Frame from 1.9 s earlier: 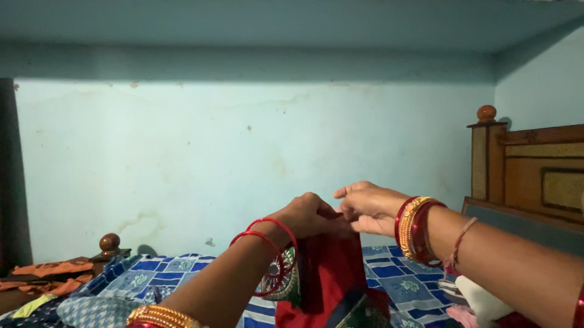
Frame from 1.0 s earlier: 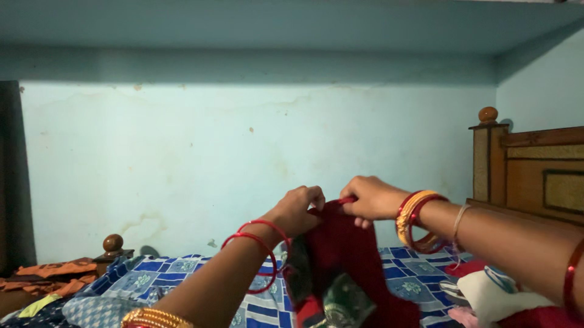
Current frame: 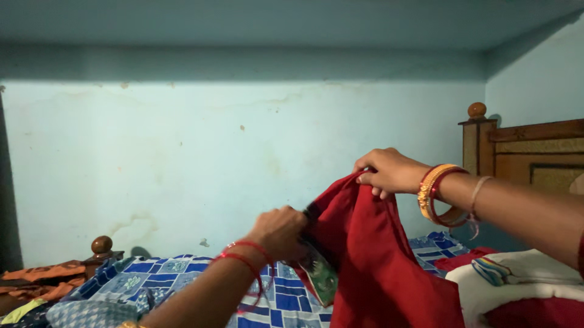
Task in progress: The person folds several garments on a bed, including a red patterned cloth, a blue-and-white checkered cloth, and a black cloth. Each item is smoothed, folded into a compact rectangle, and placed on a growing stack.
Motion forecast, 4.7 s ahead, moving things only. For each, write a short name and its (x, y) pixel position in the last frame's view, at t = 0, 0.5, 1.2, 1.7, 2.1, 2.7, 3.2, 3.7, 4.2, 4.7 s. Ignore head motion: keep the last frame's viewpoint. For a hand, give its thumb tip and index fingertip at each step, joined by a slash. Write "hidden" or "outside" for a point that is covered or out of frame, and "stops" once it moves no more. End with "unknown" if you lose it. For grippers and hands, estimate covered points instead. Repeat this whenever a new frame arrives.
red blouse with green patterned border: (374, 260) (332, 265) (330, 275) outside outside outside outside (567, 263) outside (556, 287)
left hand: (301, 248)/(294, 236) (302, 203)/(301, 202) (300, 224)/(298, 220) outside outside/(329, 324) outside (357, 317)/(341, 307) (502, 240)/(484, 230) (537, 276)/(493, 261) (477, 255)/(446, 199)
right hand: (360, 178)/(358, 182) (365, 200)/(367, 203) (357, 233)/(354, 231) outside outside outside outside/(377, 309) (562, 245)/(568, 242) outside (467, 232)/(456, 200)

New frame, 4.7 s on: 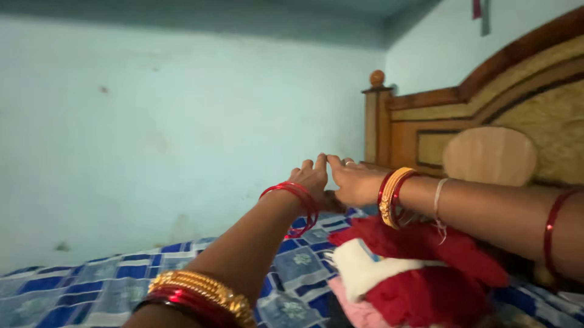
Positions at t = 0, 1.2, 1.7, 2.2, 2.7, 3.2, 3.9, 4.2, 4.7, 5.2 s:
blue-and-white checkered cloth: outside outside outside outside outside (168, 297) (155, 282) (167, 290) (158, 293) (95, 320)
left hand: (345, 215)/(322, 156) outside outside outside outside (90, 245)/(98, 218) (6, 297)/(20, 244) (15, 257)/(4, 245) outside outside/(5, 131)
right hand: (339, 192)/(333, 157) outside outside outside (24, 325)/(23, 298) (84, 221)/(103, 215) (124, 168)/(152, 171) (189, 175)/(212, 181) (263, 179)/(259, 170) outside/(63, 177)

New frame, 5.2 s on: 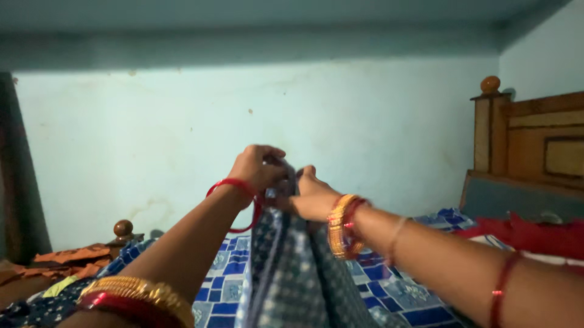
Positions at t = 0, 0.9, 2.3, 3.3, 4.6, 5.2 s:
blue-and-white checkered cloth: (297, 269) (308, 259) (322, 260) (304, 182) (312, 248) (319, 279)
left hand: (281, 171)/(283, 156) (295, 189)/(279, 182) (205, 243)/(200, 225) (200, 79)/(200, 94) (169, 179)/(147, 198) (175, 176)/(175, 189)
right hand: (271, 203)/(307, 181) (377, 188)/(372, 185) (420, 197)/(422, 180) (437, 92)/(430, 77) (454, 177)/(467, 180) (455, 202)/(458, 203)

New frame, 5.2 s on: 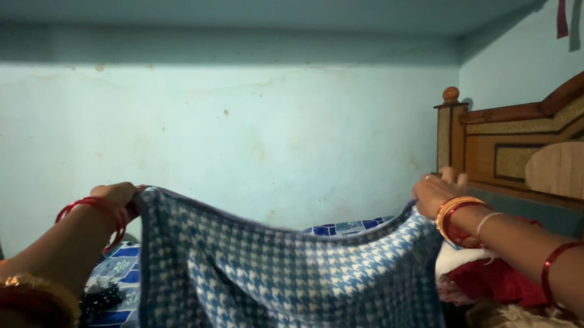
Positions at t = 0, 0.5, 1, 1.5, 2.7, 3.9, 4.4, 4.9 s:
blue-and-white checkered cloth: (292, 278) (299, 289) (288, 283) (307, 258) (268, 229) (271, 254) (278, 238) (286, 201)
left hand: (145, 179)/(145, 192) (199, 174)/(207, 176) (247, 173)/(250, 177) (315, 198)/(292, 200) (253, 104)/(270, 115) (190, 189)/(202, 185) (194, 170)/(197, 160) (191, 113)/(193, 102)
right hand: (418, 200)/(421, 202) (375, 194)/(380, 204) (336, 183)/(332, 180) (323, 177)/(311, 174) (308, 235)/(299, 213) (357, 214)/(362, 207) (358, 170)/(356, 171) (358, 99)/(357, 91)

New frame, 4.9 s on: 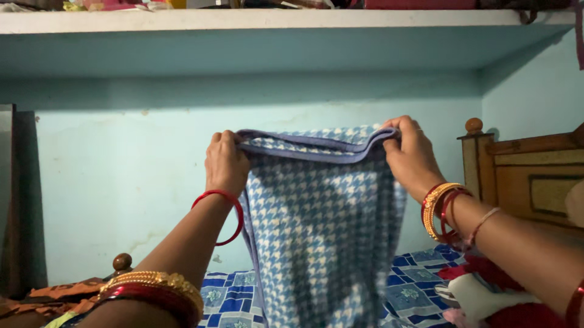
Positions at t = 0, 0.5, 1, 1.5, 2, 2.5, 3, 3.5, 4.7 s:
blue-and-white checkered cloth: (319, 232) (353, 199) (335, 210) (303, 234) (289, 233) outside outside outside outside
left hand: (237, 151)/(239, 142) (256, 127)/(243, 90) (237, 144)/(230, 134) (234, 152)/(230, 155) (238, 201)/(238, 203) outside outside (246, 323)/outside outside
right hand: (387, 139)/(386, 132) (391, 111)/(404, 69) (401, 123)/(397, 110) (334, 138)/(344, 142) (351, 173)/(344, 173) (369, 295)/(374, 301) (393, 326)/(394, 327) (357, 317)/(361, 322) outside

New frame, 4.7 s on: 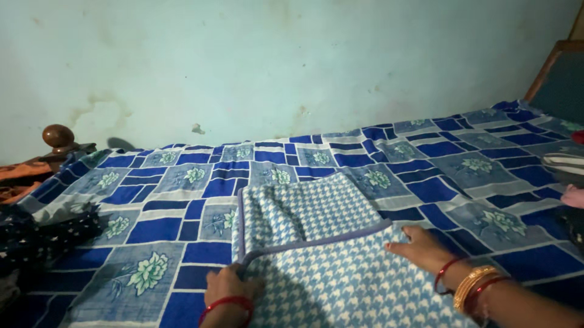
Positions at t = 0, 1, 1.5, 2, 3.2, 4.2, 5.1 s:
blue-and-white checkered cloth: (324, 255) (327, 259) (328, 261) (321, 267) (326, 280) (314, 288) (333, 319)
left hand: (260, 286)/(243, 274) (248, 288)/(239, 275) (237, 247)/(226, 244) (232, 266)/(214, 265) (280, 306)/(261, 270) outside outside/(223, 325)
right hand: (387, 247)/(404, 231) (398, 258)/(405, 240) (403, 222)/(411, 218) (397, 234)/(406, 234) (391, 275)/(392, 243) outside/(418, 311) outside/(457, 302)

